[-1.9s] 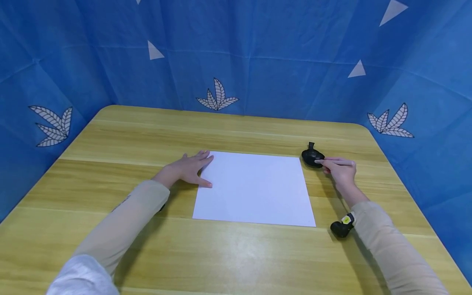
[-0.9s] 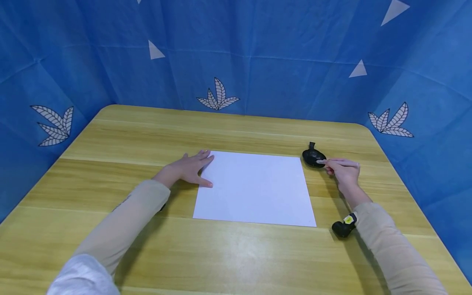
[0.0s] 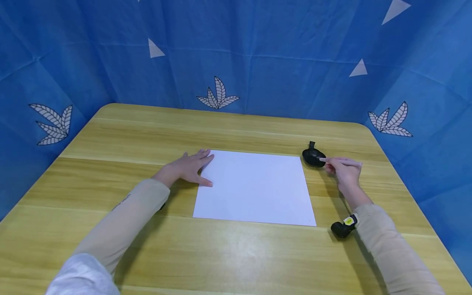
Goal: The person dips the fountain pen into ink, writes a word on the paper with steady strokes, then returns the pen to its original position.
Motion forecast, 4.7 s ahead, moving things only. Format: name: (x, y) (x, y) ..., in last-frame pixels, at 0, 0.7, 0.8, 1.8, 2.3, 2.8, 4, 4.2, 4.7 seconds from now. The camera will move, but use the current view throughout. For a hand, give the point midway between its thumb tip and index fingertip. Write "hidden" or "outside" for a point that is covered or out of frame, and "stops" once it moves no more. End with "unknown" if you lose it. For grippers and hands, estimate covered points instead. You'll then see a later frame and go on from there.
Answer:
pale pink fountain pen: (340, 161) (338, 159) (337, 159) (337, 159) (342, 162) (340, 158) (315, 159) (309, 160) (290, 165)
right hand: (328, 159) (325, 157) (325, 157) (327, 154) (329, 157) (326, 150) (299, 153) (294, 154) (276, 162)

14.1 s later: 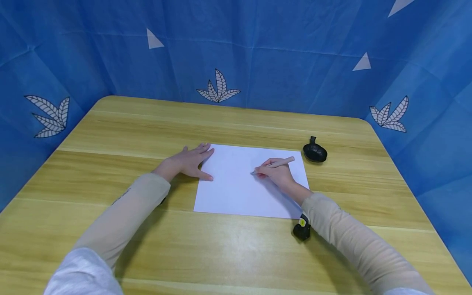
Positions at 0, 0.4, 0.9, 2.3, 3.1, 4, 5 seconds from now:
pale pink fountain pen: (274, 166) (273, 165) (273, 165) (274, 165) (280, 161) (291, 164) (294, 173)
right hand: (259, 169) (260, 169) (260, 169) (261, 169) (265, 163) (277, 160) (290, 159)

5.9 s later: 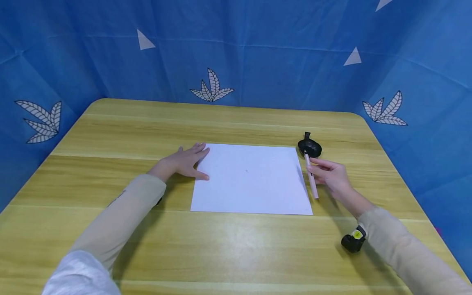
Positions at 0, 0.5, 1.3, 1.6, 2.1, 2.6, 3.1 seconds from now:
pale pink fountain pen: (311, 175) (316, 182) (316, 186) (316, 186) stops
right hand: (308, 163) (313, 170) (314, 174) (313, 176) (314, 177) (315, 176) (318, 173)

